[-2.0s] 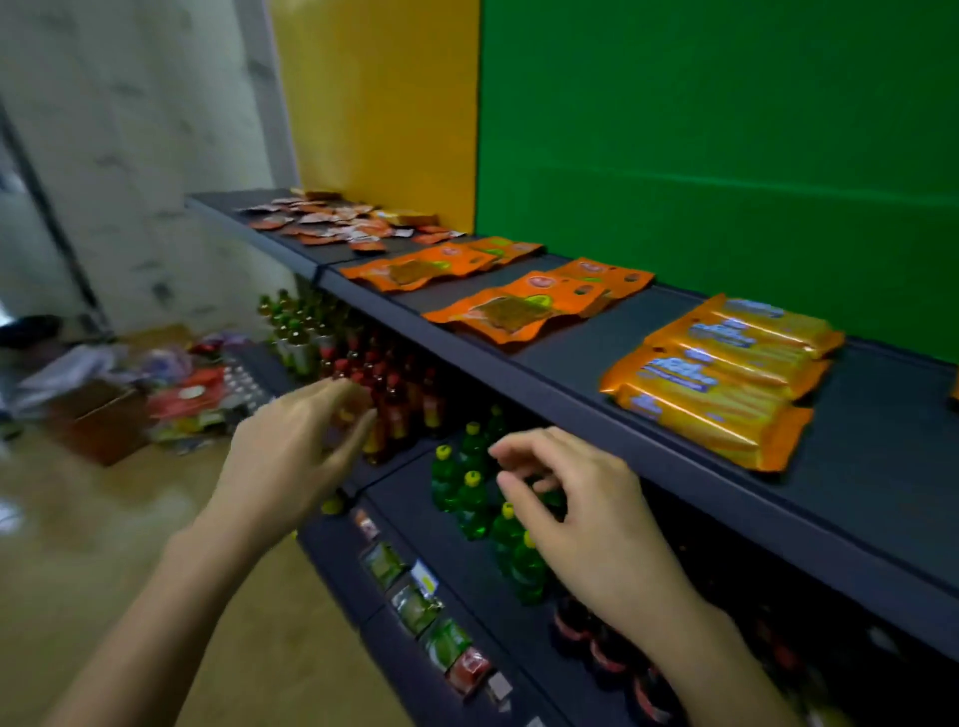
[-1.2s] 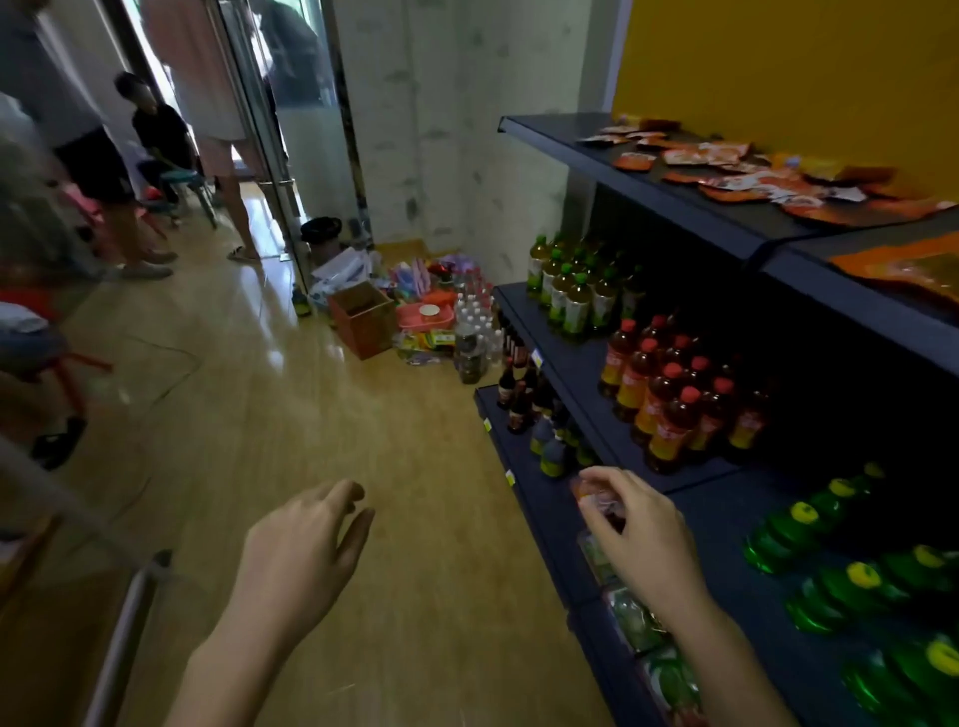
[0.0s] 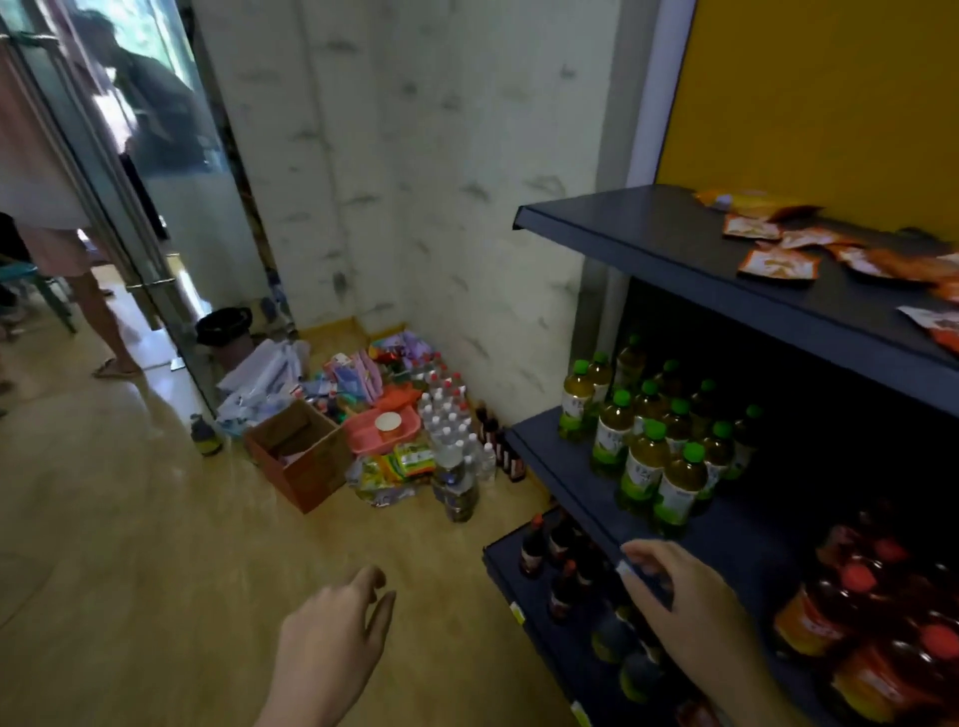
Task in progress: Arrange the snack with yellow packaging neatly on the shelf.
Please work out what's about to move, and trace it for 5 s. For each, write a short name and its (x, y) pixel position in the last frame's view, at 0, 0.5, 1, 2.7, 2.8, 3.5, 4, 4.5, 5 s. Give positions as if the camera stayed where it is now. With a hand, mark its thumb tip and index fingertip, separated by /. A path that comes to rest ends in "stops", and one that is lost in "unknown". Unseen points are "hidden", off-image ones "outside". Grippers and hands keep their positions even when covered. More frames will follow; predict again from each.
yellow Cal Cheese wafer pack: (757, 204) (757, 204) (757, 204) hidden hidden hidden outside outside hidden
left hand: (404, 570)/(397, 560) (496, 310)/(491, 312) (669, 189)/(666, 185) unknown
right hand: (620, 562)/(614, 540) (667, 338)/(667, 324) (823, 244)/(827, 236) unknown

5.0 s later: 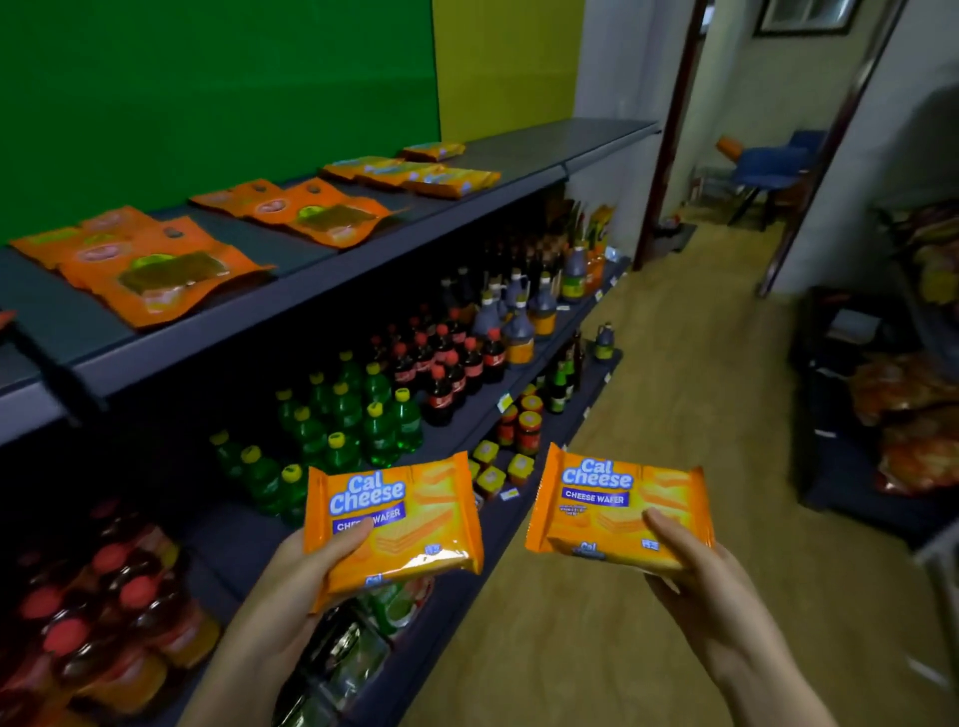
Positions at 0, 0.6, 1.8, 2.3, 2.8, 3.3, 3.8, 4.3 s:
yellow Cal Cheese wafer pack: (394, 523) (530, 331) (492, 122) (460, 157) (456, 161) (443, 159) (443, 159) hidden
yellow Cal Cheese wafer pack: (620, 511) (662, 311) (582, 109) (509, 164) (491, 175) (481, 174) (481, 174) hidden
left hand: (375, 520)/(380, 512) (529, 320)/(524, 323) (493, 114)/(492, 113) (456, 144)/(441, 152) (456, 150)/(434, 159) (494, 108)/(475, 110) (590, 279)/(580, 303) (751, 535)/(764, 545)
right hand: (642, 511)/(636, 510) (679, 293)/(663, 327) (591, 103)/(590, 106) (523, 138)/(519, 142) (516, 146)/(510, 147) (543, 116)/(535, 118) (558, 229)/(545, 236) (580, 408)/(569, 419)

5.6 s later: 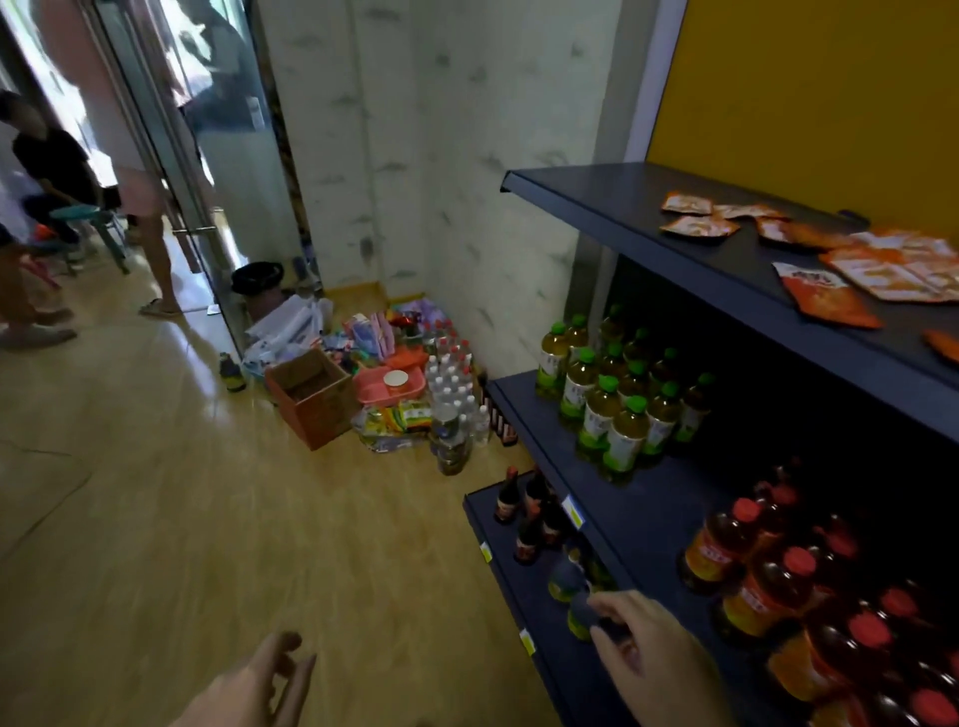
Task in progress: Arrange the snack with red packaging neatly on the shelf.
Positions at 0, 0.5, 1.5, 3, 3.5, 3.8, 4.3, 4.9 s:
red and white snack sachet: (824, 294) (824, 294) (814, 274) outside outside outside outside outside
red and white snack sachet: (809, 234) (809, 234) (809, 234) (882, 141) outside outside outside outside
red and white snack sachet: hidden outside outside outside (944, 361) (947, 363) outside outside
left hand: (329, 640)/(316, 640) (418, 355)/(414, 350) (686, 216)/(684, 221) (912, 158)/(896, 145) outside outside outside outside
right hand: (585, 604)/(567, 582) (581, 447)/(584, 430) (771, 269)/(855, 288) outside outside outside outside outside

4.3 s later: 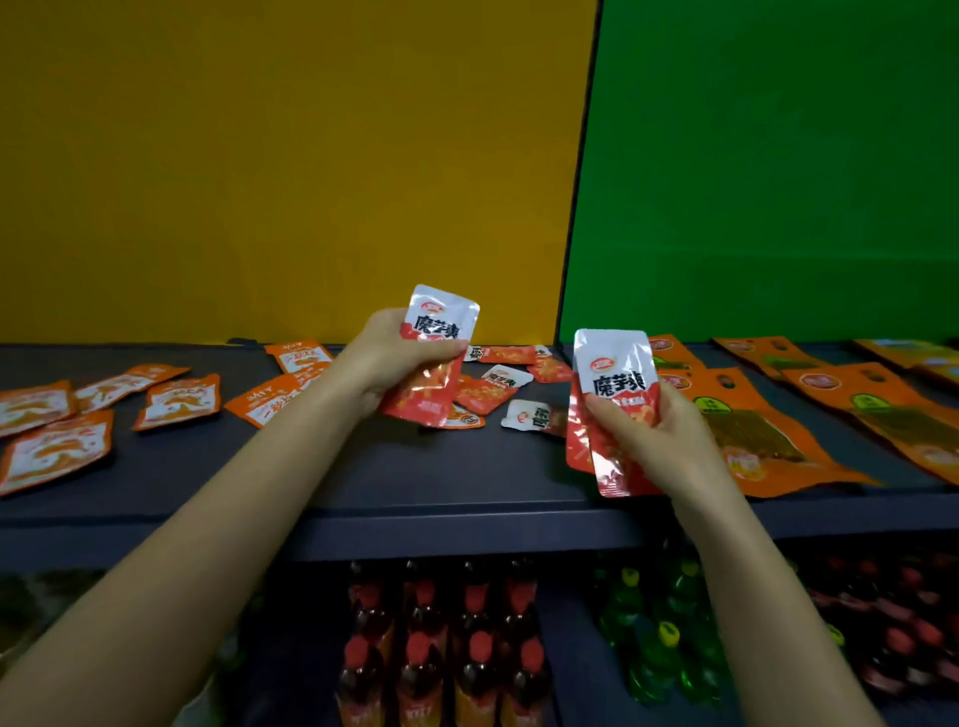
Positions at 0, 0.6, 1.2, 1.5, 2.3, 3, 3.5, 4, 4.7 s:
red and white snack sachet: (623, 412) (735, 458) (819, 504) outside hidden outside outside outside outside
red and white snack sachet: (432, 357) (506, 370) (478, 328) (645, 399) outside outside outside outside outside
red and white snack sachet: (405, 390) (435, 356) (460, 328) (625, 394) hidden hidden hidden hidden outside
red and white snack sachet: (586, 417) (703, 451) (764, 485) outside hidden outside outside outside outside
red and white snack sachet: (490, 388) (486, 399) (514, 326) (697, 386) outside outside outside outside outside
left hand: (468, 348)/(457, 333) (527, 383)/(489, 358) (517, 312)/(492, 298) (689, 379)/(690, 370) outside outside outside outside outside
right hand: (582, 398)/(595, 389) (694, 446)/(701, 424) (773, 472)/(781, 455) outside unknown

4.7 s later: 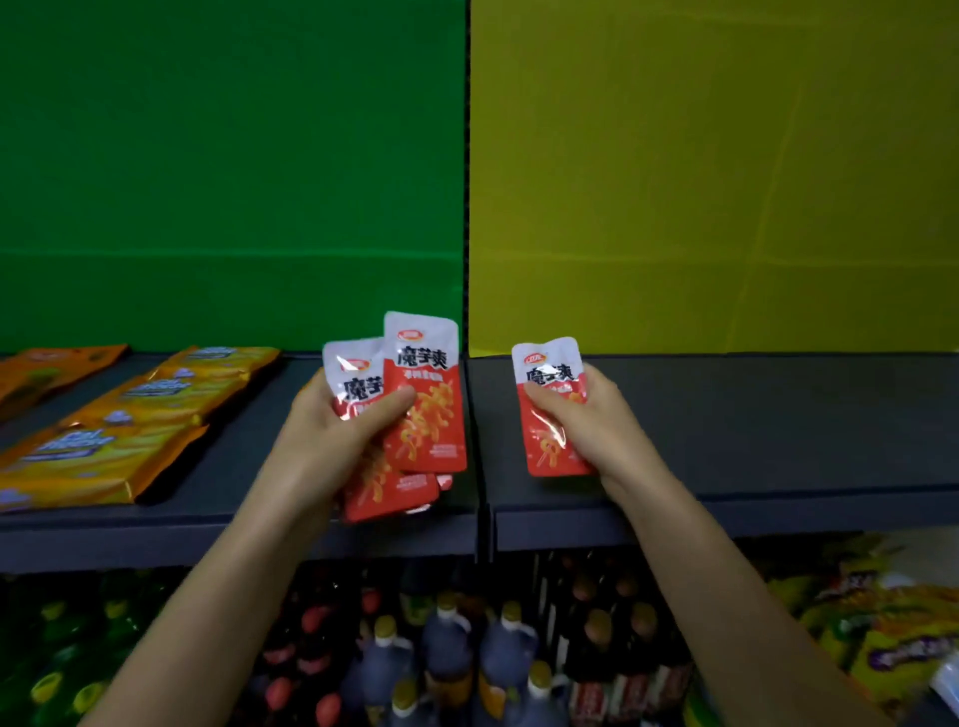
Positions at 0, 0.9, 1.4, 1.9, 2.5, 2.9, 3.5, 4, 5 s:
red and white snack sachet: (424, 393) (423, 351) (478, 352) (530, 393) (519, 411) stops
red and white snack sachet: (372, 430) (383, 367) (439, 368) (415, 351) (437, 368) (457, 378) (444, 373) (434, 360) (527, 360)
red and white snack sachet: (381, 502) (380, 416) (444, 418) (425, 398) (442, 416) (458, 432) (444, 426) (432, 409) (522, 409)
red and white snack sachet: (553, 408) (508, 374) stops
red and white snack sachet: (441, 480) (430, 409) (490, 408) (454, 340) (477, 359) (498, 371) (530, 374) (540, 458) (516, 456)
left hand: (415, 389)/(408, 367) (418, 342)/(420, 340) (477, 342)/(477, 337) (439, 321)/(443, 327) (463, 337)/(466, 341) (485, 346)/(490, 346) (473, 345)/(477, 347) (461, 331)/(462, 336) (540, 337)/(544, 342)
right hand: (527, 385)/(529, 382) (511, 358)/(537, 362) (494, 330)/(502, 364) (534, 376)/(553, 400) (524, 394)/(559, 413) (503, 345)/(503, 390) (550, 353)/(568, 388) (548, 423)/(574, 459) (565, 347)/(568, 399)

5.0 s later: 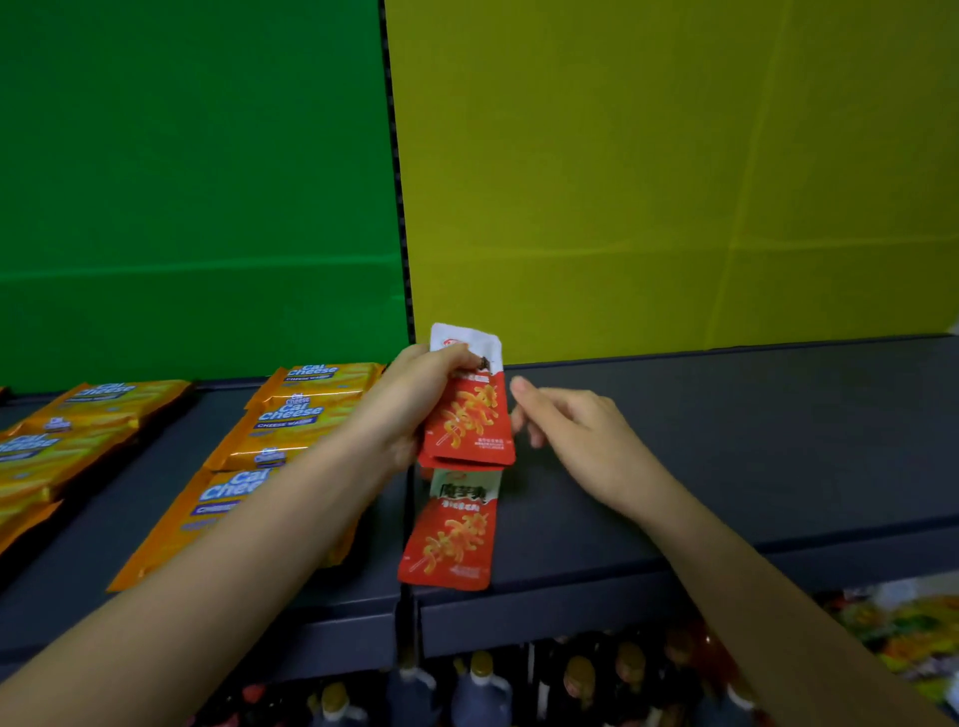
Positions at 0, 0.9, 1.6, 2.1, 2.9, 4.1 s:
red and white snack sachet: (468, 393) (641, 388) (626, 419) (622, 421) (625, 435) hidden
red and white snack sachet: (458, 462) (564, 381) (574, 374) (589, 376) (589, 376) hidden
left hand: (482, 362)/(486, 369) (552, 367)/(544, 362) (557, 373)/(550, 368) (560, 353)/(572, 356) (515, 369)/(499, 368) unknown
right hand: (510, 377)/(518, 441) (637, 375)/(658, 407) (620, 404)/(659, 431) (617, 408)/(652, 437) (625, 403)/(663, 422) unknown

